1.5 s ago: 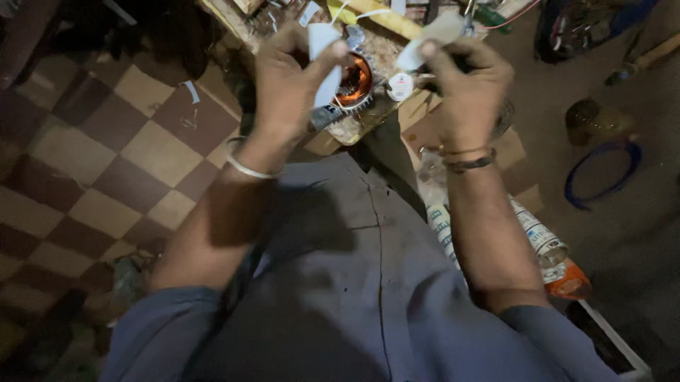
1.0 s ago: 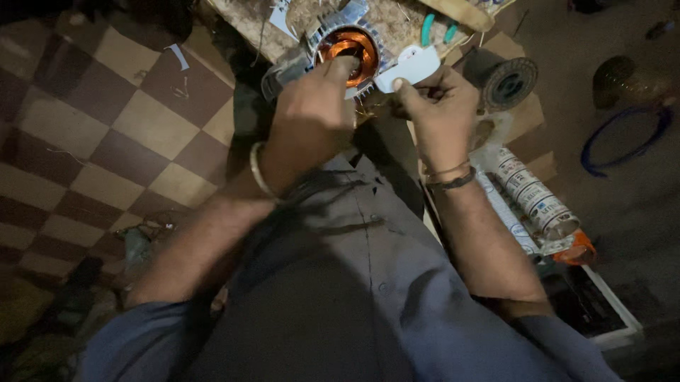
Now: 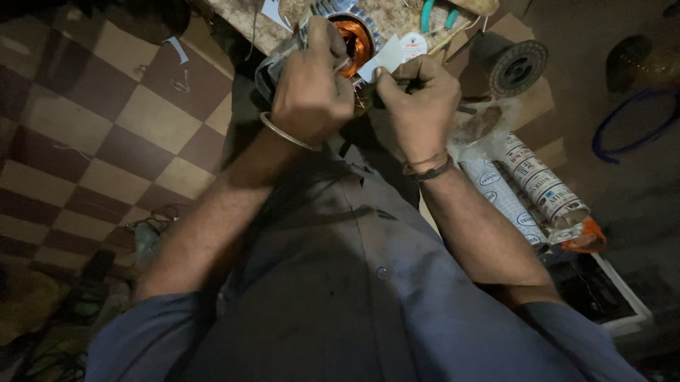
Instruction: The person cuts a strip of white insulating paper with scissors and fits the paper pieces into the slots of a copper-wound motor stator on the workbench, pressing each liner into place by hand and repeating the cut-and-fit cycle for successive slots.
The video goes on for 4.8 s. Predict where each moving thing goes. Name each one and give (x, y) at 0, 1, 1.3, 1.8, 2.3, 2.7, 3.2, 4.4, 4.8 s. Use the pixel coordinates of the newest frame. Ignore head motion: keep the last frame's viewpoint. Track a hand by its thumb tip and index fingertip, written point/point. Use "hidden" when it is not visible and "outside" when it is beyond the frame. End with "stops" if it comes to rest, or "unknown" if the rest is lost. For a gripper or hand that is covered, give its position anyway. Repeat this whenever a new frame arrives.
copper-wound motor stator in finned housing: (348, 45) (356, 41) (356, 44) (354, 46) (353, 55) (357, 56) (354, 55) (347, 54) (347, 54)
white insulating paper piece: hidden hidden (354, 77) (355, 86) (332, 59) (334, 42) (334, 115) (446, 70) (373, 83)
white insulating paper piece: (381, 59) (382, 44) (379, 45) (354, 44) (343, 39) (348, 34) stops
left hand: (335, 74)/(335, 39) (357, 78)/(346, 42) (364, 85)/(346, 41) (362, 91)/(350, 52) (336, 55)/(334, 29) (345, 42)/(336, 26) (348, 32)/(328, 25) (345, 93)/(352, 80) (345, 103)/(343, 105)
right hand: (382, 71)/(397, 83) (380, 64)/(392, 70) (390, 55)/(396, 53) (376, 39)/(379, 34) (377, 43)/(371, 33) (380, 43)/(377, 33) (383, 52)/(388, 45) (423, 85)/(424, 71) (375, 98)/(376, 97)

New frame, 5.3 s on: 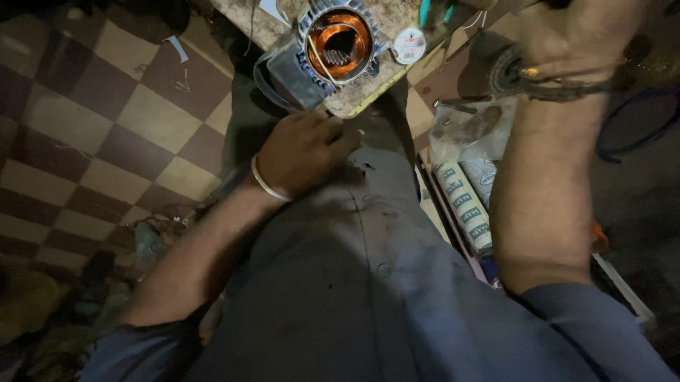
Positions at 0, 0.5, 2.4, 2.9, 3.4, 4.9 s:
white insulating paper piece: hidden hidden (383, 47) hidden hidden (372, 108)
left hand: (346, 153)/(354, 138) (264, 183)/(264, 153) (247, 81)/(246, 51) (335, 41)/(330, 37) (338, 61)/(342, 51) (318, 79)/(325, 70)

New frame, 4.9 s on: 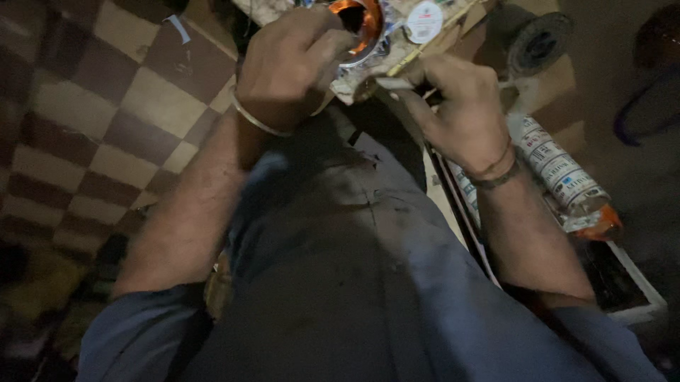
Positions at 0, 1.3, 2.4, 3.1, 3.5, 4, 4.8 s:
white insulating paper piece: (393, 84) (361, 156) (392, 98) (374, 43) (372, 40) (372, 55) (397, 47)
left hand: (331, 51)/(340, 40) (325, 44)/(325, 53) (331, 48)/(334, 46) (322, 75)/(322, 72) (334, 73)/(316, 35) (330, 64)/(305, 40) (321, 54)/(312, 56)
right hand: (392, 92)/(406, 87) (371, 158)/(374, 147) (393, 118)/(391, 97) (365, 62)/(367, 35) (366, 59)/(363, 36) (366, 68)/(351, 63) (389, 54)/(377, 52)

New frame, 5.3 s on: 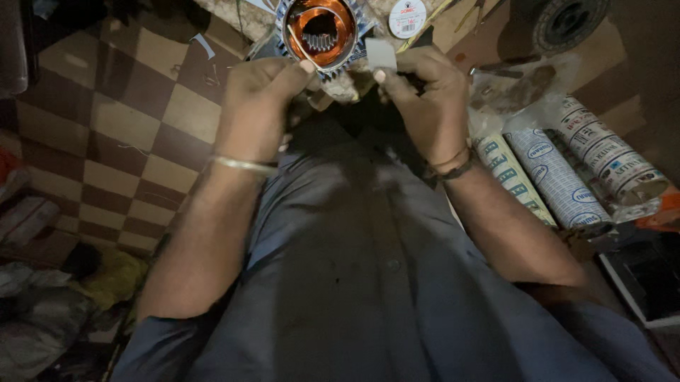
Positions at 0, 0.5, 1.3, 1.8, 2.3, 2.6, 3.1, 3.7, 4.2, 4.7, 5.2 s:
copper-wound motor stator in finned housing: (321, 31) (321, 31) (321, 31) (321, 31) (321, 31) (321, 31) (321, 31) (321, 31) (320, 17) (330, 17) (325, 15)
white insulating paper piece: (380, 56) (418, 54) (352, 84) (349, 82) (349, 64) (334, 63) (314, 62) (317, 60) (313, 51) (306, 34) (311, 40)
left hand: (306, 66)/(314, 89) (244, 94)/(269, 116) (158, 60)/(201, 85) (157, 72)/(196, 97) (236, 68)/(262, 82) (398, 55)/(389, 53) (176, 33)/(190, 11) (309, 54)/(304, 55) (309, 45)/(302, 34) (304, 36)/(296, 49) (306, 20)/(295, 22)
right hand: (384, 72)/(387, 64) (424, 47)/(425, 40) (371, 73)/(374, 75) (364, 71)/(370, 68) (366, 71)/(370, 61) (367, 77)/(374, 71) (332, 81)/(346, 82) (352, 76)/(355, 67) (342, 75)/(336, 64) (336, 63)/(330, 60) (350, 72)/(338, 57)

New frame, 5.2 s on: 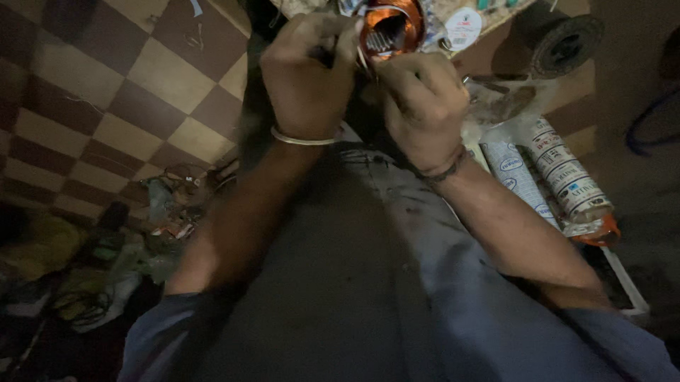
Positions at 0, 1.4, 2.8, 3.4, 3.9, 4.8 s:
copper-wound motor stator in finned housing: (389, 31) (383, 30) (379, 11) (385, 13) (390, 10) outside
white insulating paper piece: (360, 45) (356, 69) (360, 28) stops
left hand: (355, 23)/(344, 23) (325, 73)/(312, 72) (343, 35)/(337, 19) (385, 25)/(364, 3) (372, 2)/outside outside
right hand: (383, 77)/(380, 64) (376, 105)/(372, 72) (421, 87)/(415, 64) (417, 24)/outside (441, 59)/(443, 43) (410, 37)/(388, 5)

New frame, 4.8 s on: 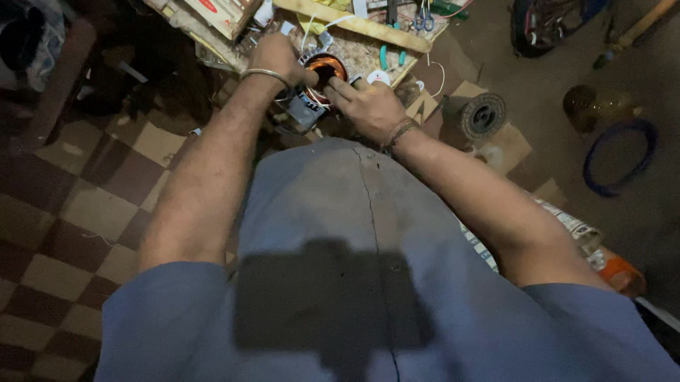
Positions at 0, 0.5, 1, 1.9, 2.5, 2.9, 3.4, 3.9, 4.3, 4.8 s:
copper-wound motor stator in finned housing: (323, 76) (326, 75) (327, 75) (326, 74) (325, 78) (322, 76) (322, 88) (314, 101) (316, 100) (324, 92)
white insulating paper piece: (305, 86) (305, 86) (305, 86) (305, 86) (305, 86) (305, 86) (305, 86) (314, 86) stops
left hand: (311, 82)/(288, 65) (316, 78)/(292, 56) (321, 80)/(299, 55) (318, 89)/(294, 59) (315, 93)/(293, 65) (317, 92)/(290, 62) (311, 109)/(289, 75) (298, 125)/(281, 85) (301, 123)/(286, 85) (309, 122)/(290, 83)
right hand: (347, 104)/(327, 88) (349, 105)/(329, 87) (350, 109)/(328, 84) (324, 93)/(328, 84) (325, 98)/(327, 90) (323, 96)/(324, 88) (331, 128)/(321, 107) (331, 142)/(321, 117) (331, 141)/(325, 117) (330, 114)/(330, 104)

